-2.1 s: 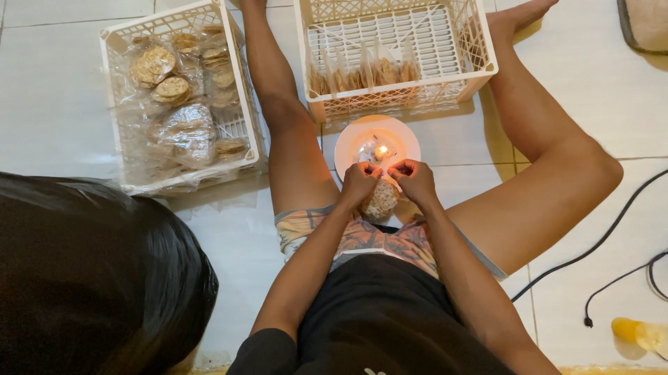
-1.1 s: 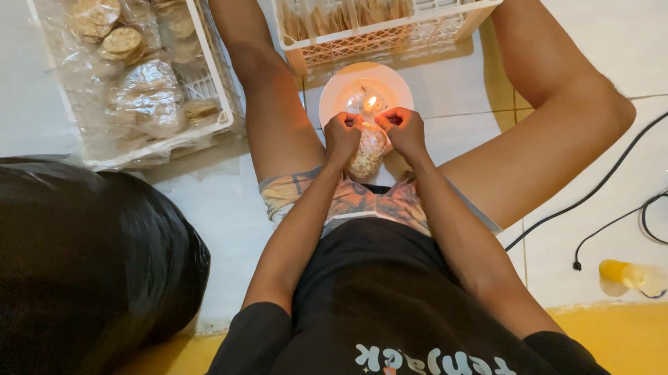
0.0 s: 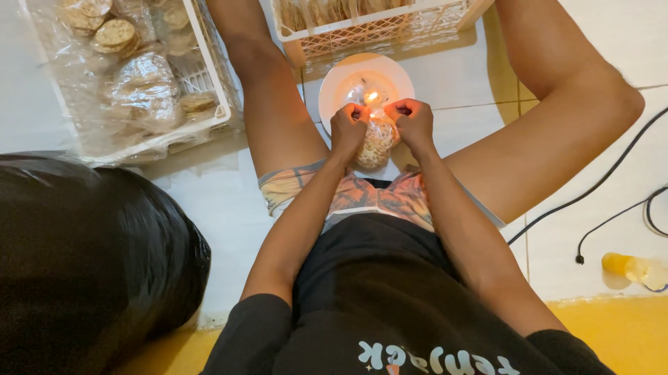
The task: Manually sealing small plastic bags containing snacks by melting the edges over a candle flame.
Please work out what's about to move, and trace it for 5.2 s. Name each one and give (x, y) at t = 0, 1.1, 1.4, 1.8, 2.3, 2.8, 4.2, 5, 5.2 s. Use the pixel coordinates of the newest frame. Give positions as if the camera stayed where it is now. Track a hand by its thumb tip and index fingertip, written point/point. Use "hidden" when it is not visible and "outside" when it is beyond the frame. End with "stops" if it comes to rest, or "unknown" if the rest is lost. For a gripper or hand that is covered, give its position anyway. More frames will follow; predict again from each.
left hand: (367, 110)/(367, 117) (357, 101)/(363, 110) (365, 107)/(365, 114) (354, 100)/(353, 104) (362, 124)/(358, 126) (355, 113)/(353, 118) (375, 118)/(365, 121) (369, 117)/(364, 118) (366, 119)/(365, 120)
right hand: (387, 109)/(389, 112) (373, 115)/(380, 113) (374, 115)/(380, 112) (390, 113)/(389, 113) (379, 109)/(382, 105) (383, 101)/(386, 100) (386, 119)/(386, 121) stops

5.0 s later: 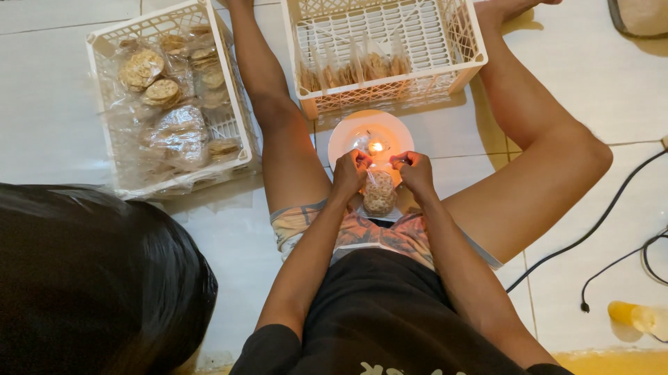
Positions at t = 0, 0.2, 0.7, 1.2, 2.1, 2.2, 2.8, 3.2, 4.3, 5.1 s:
small clear plastic bag of round crackers: (379, 192) (377, 190) (370, 185) (370, 180) (369, 180) (371, 180) (380, 183) (371, 184) (371, 185) (377, 183)
left hand: (372, 160)/(368, 161) (369, 162)/(369, 163) (359, 156)/(361, 159) (353, 154)/(356, 152) (354, 148)/(356, 149) (357, 148)/(359, 150) (367, 152)/(367, 153) (357, 153)/(352, 147) (360, 158)/(363, 154) (370, 150)/(370, 149)
right hand: (392, 163)/(391, 162) (390, 162)/(390, 162) (389, 156)/(388, 157) (389, 150)/(393, 147) (395, 149)/(398, 150) (398, 151)/(401, 152) (409, 156)/(410, 156) (392, 153)/(395, 153) (383, 151)/(388, 151) (397, 152)/(399, 150)

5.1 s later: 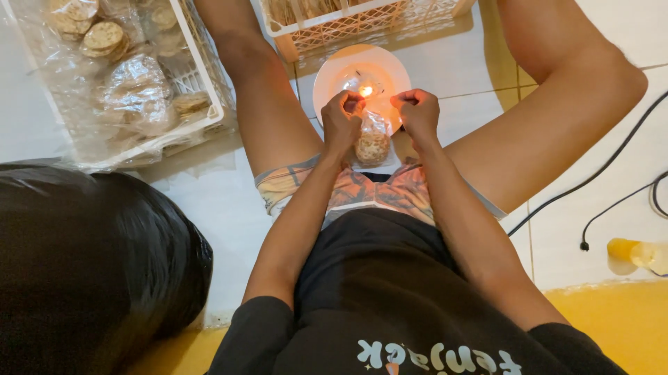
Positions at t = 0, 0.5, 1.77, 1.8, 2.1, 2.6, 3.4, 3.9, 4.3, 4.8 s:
small clear plastic bag of round crackers: (373, 139) (374, 142) (397, 111) (403, 102) outside outside outside stops
left hand: (363, 102)/(362, 101) (371, 110)/(370, 107) (398, 80)/(396, 73) (405, 71)/(403, 63) outside outside outside (143, 86)/(137, 75) (155, 113)/(158, 108) (155, 98)/(152, 95)
right hand: (394, 102)/(396, 101) (382, 110)/(384, 107) (411, 91)/(417, 83) (418, 82)/(425, 73) outside outside outside (164, 15)/(148, 2) (210, 129)/(186, 100) (205, 100)/(188, 83)

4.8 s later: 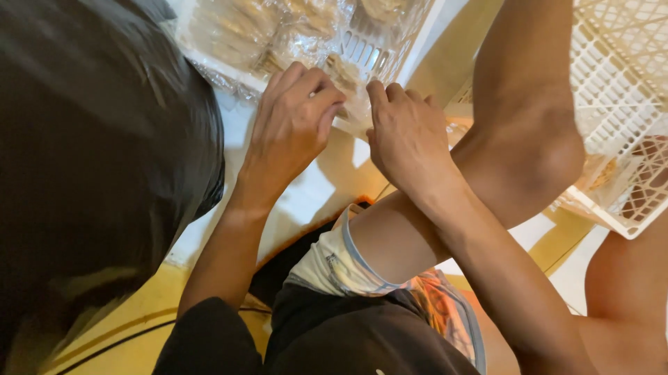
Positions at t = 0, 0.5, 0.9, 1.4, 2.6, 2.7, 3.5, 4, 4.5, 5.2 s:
small clear plastic bag of round crackers: (348, 92) (346, 93) (427, 173) (536, 302) (506, 283) (506, 280) (495, 289) (498, 281) (501, 291) (498, 289)
left hand: (336, 101)/(338, 100) (325, 112)/(336, 101) (448, 338)/(446, 330) outside (562, 361)/(572, 361) (563, 356)/(572, 358) outside/(574, 374) (567, 367)/(557, 365) outside outside/(566, 370)
right hand: (378, 129)/(381, 94) (361, 121)/(362, 110) (532, 287)/(559, 277) outside (579, 366)/(595, 371) (582, 366)/(591, 371) (568, 363)/(570, 365) outside outside (586, 373)/(591, 370)

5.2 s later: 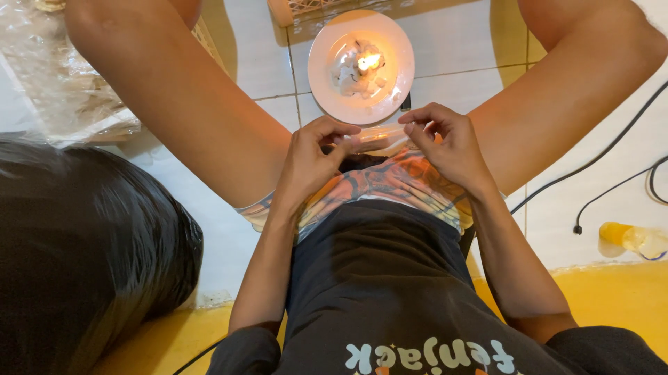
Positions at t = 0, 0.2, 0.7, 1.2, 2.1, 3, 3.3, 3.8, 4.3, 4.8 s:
small clear plastic bag of round crackers: (377, 140) (377, 139) (368, 143) (366, 154) (358, 155) (366, 177) (364, 178) (367, 171) (367, 150) (375, 152)
left hand: (356, 145)/(356, 134) (361, 151)/(357, 130) (353, 142)/(352, 138) (348, 153)/(352, 154) (346, 163)/(352, 156) (359, 179)/(353, 179) (350, 178)/(348, 181) (339, 172)/(346, 176) (343, 140)/(348, 148) (355, 156)/(362, 153)
right hand: (406, 127)/(403, 121) (399, 141)/(403, 124) (398, 137)/(394, 131) (400, 156)/(396, 142) (364, 159)/(370, 161) (380, 179)/(386, 176) (382, 180)/(391, 177) (395, 168)/(408, 173) (411, 141)/(407, 144) (411, 160)/(392, 120)

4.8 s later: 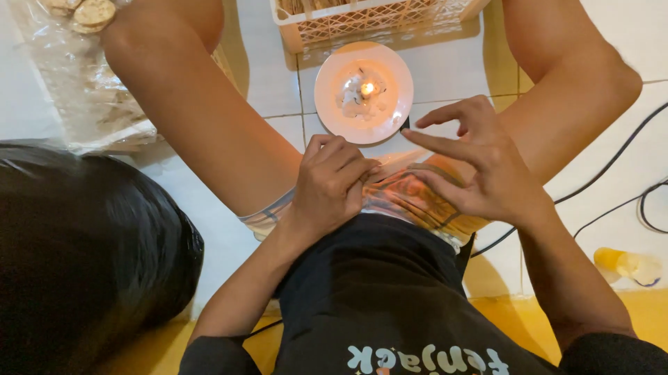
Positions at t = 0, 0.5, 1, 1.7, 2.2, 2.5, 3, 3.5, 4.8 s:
small clear plastic bag of round crackers: (388, 166) (369, 171) (375, 168) (379, 168) (386, 134) (375, 136) (364, 120) (361, 118) (380, 118)
left hand: (369, 168)/(376, 166) (376, 187)/(363, 168) (366, 176)/(366, 174) (352, 172)/(348, 175) (368, 111)/(369, 125) (351, 100)/(352, 110) (340, 90)/(338, 98) (332, 100)/(329, 102) (355, 83)/(354, 93)
right hand: (421, 175)/(405, 137) (373, 178)/(377, 168) (387, 175)/(379, 168) (409, 163)/(410, 157) (437, 102)/(429, 104) (403, 94)/(402, 95) (388, 84)/(387, 89) (381, 77)/(379, 84) (407, 79)/(404, 85)

